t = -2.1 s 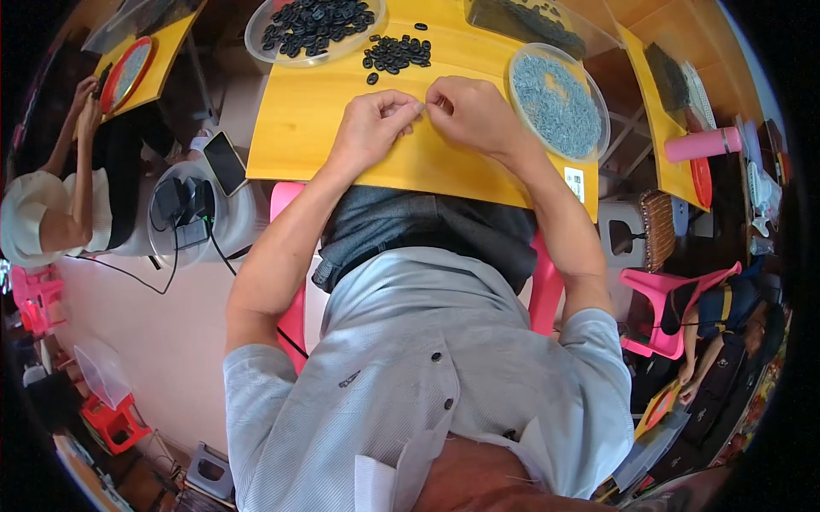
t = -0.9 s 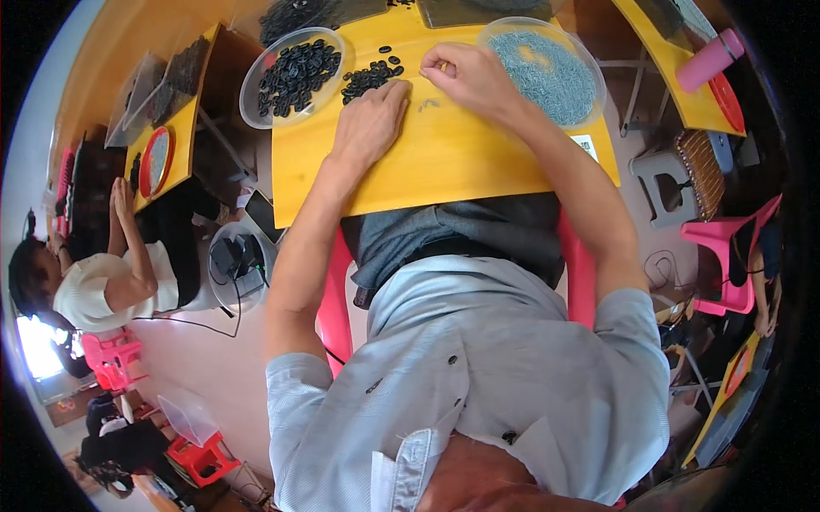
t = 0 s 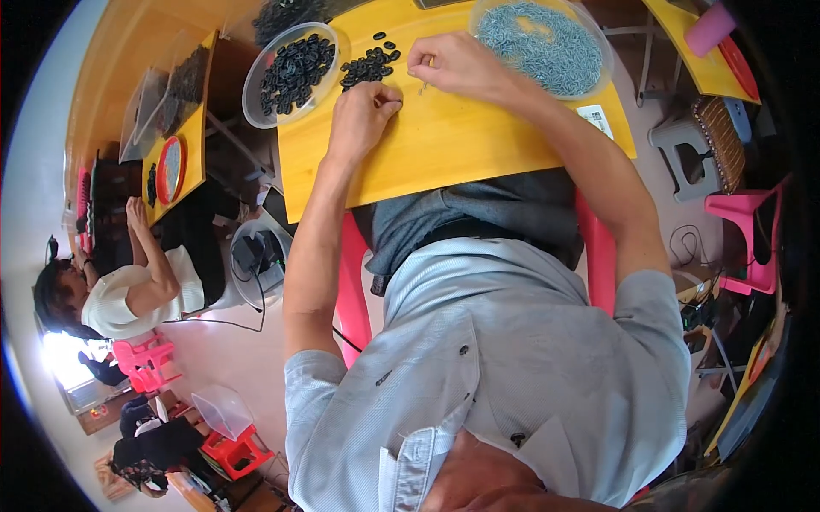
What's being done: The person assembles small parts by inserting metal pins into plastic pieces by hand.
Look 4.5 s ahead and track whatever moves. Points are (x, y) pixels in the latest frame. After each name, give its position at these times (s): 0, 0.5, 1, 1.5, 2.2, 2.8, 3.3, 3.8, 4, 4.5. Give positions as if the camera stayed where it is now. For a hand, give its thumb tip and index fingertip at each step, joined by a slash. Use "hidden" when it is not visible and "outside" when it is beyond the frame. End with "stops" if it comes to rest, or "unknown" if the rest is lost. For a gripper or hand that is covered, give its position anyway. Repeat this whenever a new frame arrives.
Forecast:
right hand: (415, 65)/(418, 60) (401, 93)/(403, 92) (401, 94)/(403, 95) (401, 94)/(403, 96) (397, 88)/(397, 94) (396, 84)/(397, 88) (398, 89)/(398, 93) (402, 92)/(404, 100) (403, 85)/(401, 93) (400, 90)/(399, 92)

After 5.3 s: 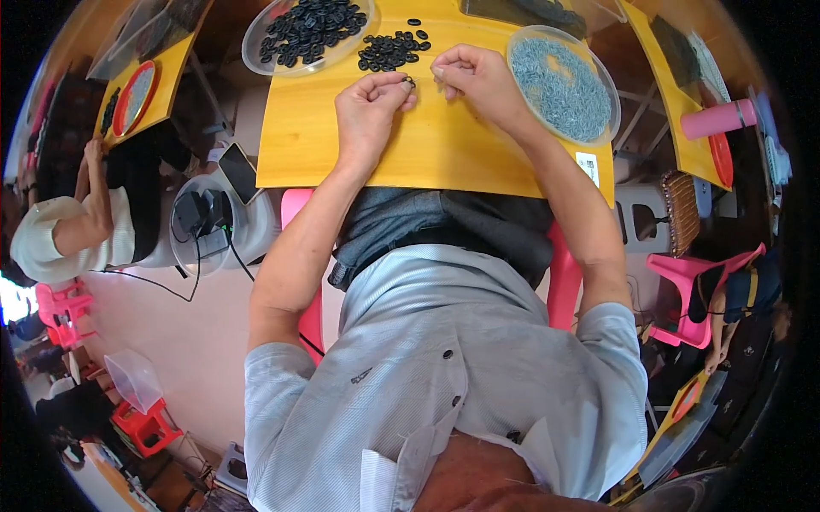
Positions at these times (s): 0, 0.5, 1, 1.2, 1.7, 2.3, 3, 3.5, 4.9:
black oval plastic piece: (409, 82) (414, 83) (353, 58) (336, 57) (357, 61) (408, 82) (408, 77) (406, 76) (414, 82)
black oval plastic piece: hidden hidden (371, 80) (371, 80) (396, 76) (427, 73) (419, 90) (424, 76) (420, 82)
left hand: (405, 85)/(404, 80) (409, 85)/(409, 82) (351, 60)/(349, 54) (331, 59)/(328, 53) (350, 61)/(347, 54) (406, 84)/(402, 76) (403, 79)/(401, 71) (402, 79)/(399, 71) (410, 86)/(409, 80)
right hand: (436, 70)/(433, 71) (425, 83)/(425, 82) (428, 74)/(428, 72) (407, 73)/(403, 68) (390, 83)/(390, 80) (437, 74)/(425, 67) (432, 89)/(420, 77) (428, 78)/(423, 67) (428, 81)/(420, 75)

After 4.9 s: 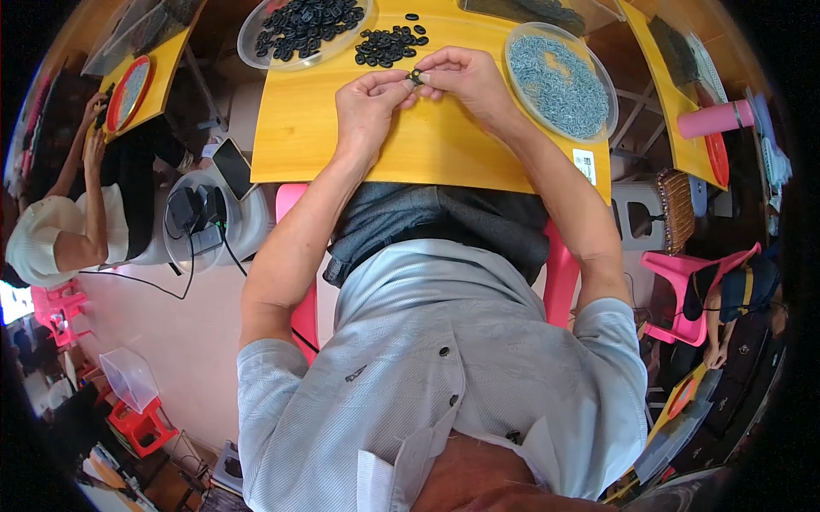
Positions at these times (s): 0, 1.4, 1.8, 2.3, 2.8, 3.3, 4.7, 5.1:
black oval plastic piece: (411, 77) (421, 99) (432, 94) hidden hidden hidden hidden hidden
black oval plastic piece: (418, 77) (423, 99) (433, 95) hidden hidden hidden hidden hidden
black oval plastic piece: hidden hidden hidden hidden hidden (413, 67) (404, 85) (408, 88)
left hand: (408, 81)/(407, 75) (428, 108)/(416, 97) (433, 109)/(418, 99) (433, 114)/(413, 114) (427, 110)/(416, 105) (407, 75)/(408, 72) (406, 87)/(413, 80) (415, 91)/(416, 84)
right hand: (425, 76)/(417, 70) (424, 96)/(431, 90) (432, 89)/(435, 86) (400, 32)/(394, 28) (407, 50)/(406, 45) (425, 72)/(426, 67) (443, 79)/(444, 75) (442, 84)/(444, 82)

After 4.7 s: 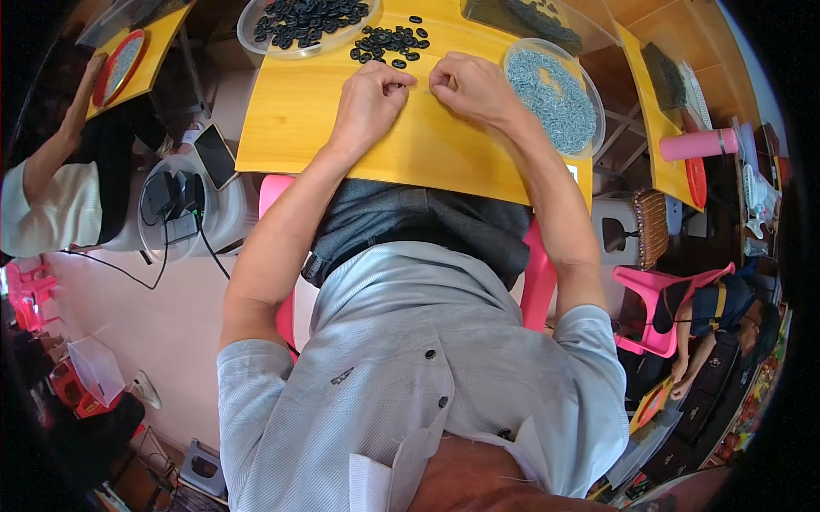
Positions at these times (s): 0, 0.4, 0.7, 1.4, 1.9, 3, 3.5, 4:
left hand: (403, 87)/(410, 81) (411, 92)/(412, 85) (419, 95)/(417, 85) (416, 81)/(409, 78) (416, 82)/(412, 82) (397, 70)/(398, 66) (395, 78)/(407, 74) (417, 88)/(416, 80)
right hand: (440, 83)/(441, 79) (438, 88)/(440, 86) (437, 88)/(440, 87) (432, 74)/(431, 69) (426, 75)/(423, 73) (449, 78)/(444, 71) (437, 90)/(440, 87) (433, 83)/(433, 83)

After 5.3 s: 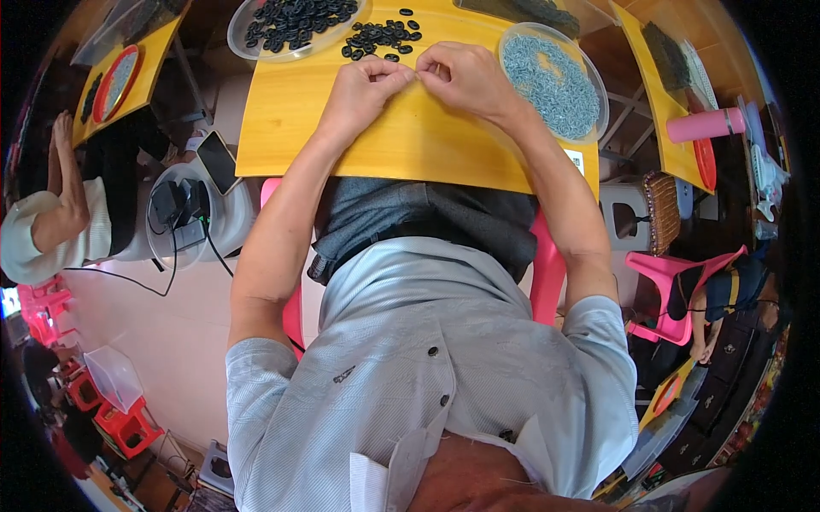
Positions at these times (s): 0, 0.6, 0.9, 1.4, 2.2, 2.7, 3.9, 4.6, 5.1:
black oval plastic piece: hidden (402, 69) (402, 70) (404, 71) (402, 68) (372, 55) (399, 69) (405, 71) (406, 72)
left hand: (409, 74)/(407, 75) (399, 68)/(402, 63) (399, 68)/(400, 60) (400, 70)/(401, 61) (400, 72)/(399, 63) (369, 59)/(366, 50) (396, 70)/(397, 61) (399, 74)/(398, 66) (400, 76)/(400, 68)
right hand: (426, 72)/(424, 67) (423, 63)/(420, 55) (419, 66)/(419, 59) (417, 70)/(415, 64) (414, 70)/(414, 69) (417, 42)/(413, 38) (423, 67)/(415, 59) stops

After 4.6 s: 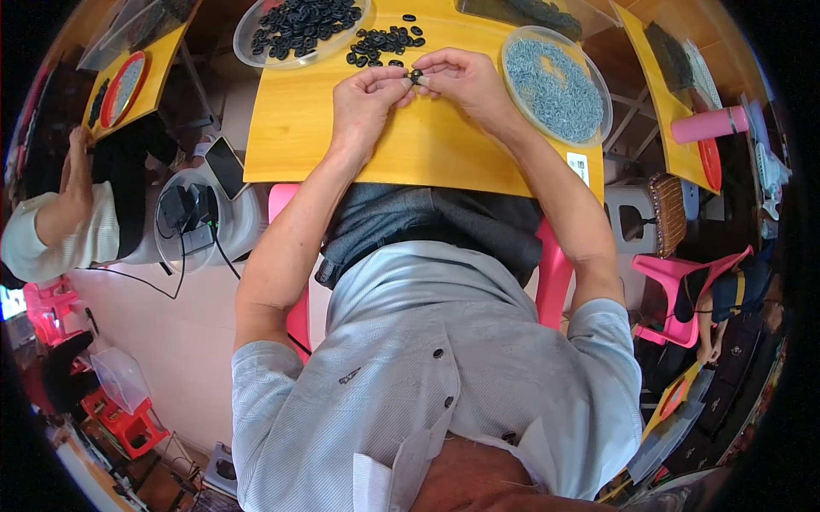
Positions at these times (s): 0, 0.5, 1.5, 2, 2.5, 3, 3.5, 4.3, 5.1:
black oval plastic piece: (410, 77) (412, 78) (421, 92) (419, 97) (435, 92) hidden hidden hidden hidden
black oval plastic piece: (416, 76) (418, 77) (422, 90) (420, 97) (437, 90) hidden hidden hidden hidden
left hand: (405, 80)/(404, 72) (405, 82)/(406, 75) (429, 105)/(423, 82) (426, 102)/(416, 93) (429, 107)/(413, 99) (424, 111)/(411, 111) (403, 89)/(390, 93) (394, 79)/(386, 78) (397, 81)/(397, 66)
right hand: (424, 79)/(415, 67) (426, 76)/(420, 70) (427, 86)/(432, 78) (423, 90)/(428, 86) (438, 84)/(439, 82) (412, 41)/(412, 38) (414, 54)/(407, 47) (411, 57)/(409, 52) (408, 67)/(403, 64)

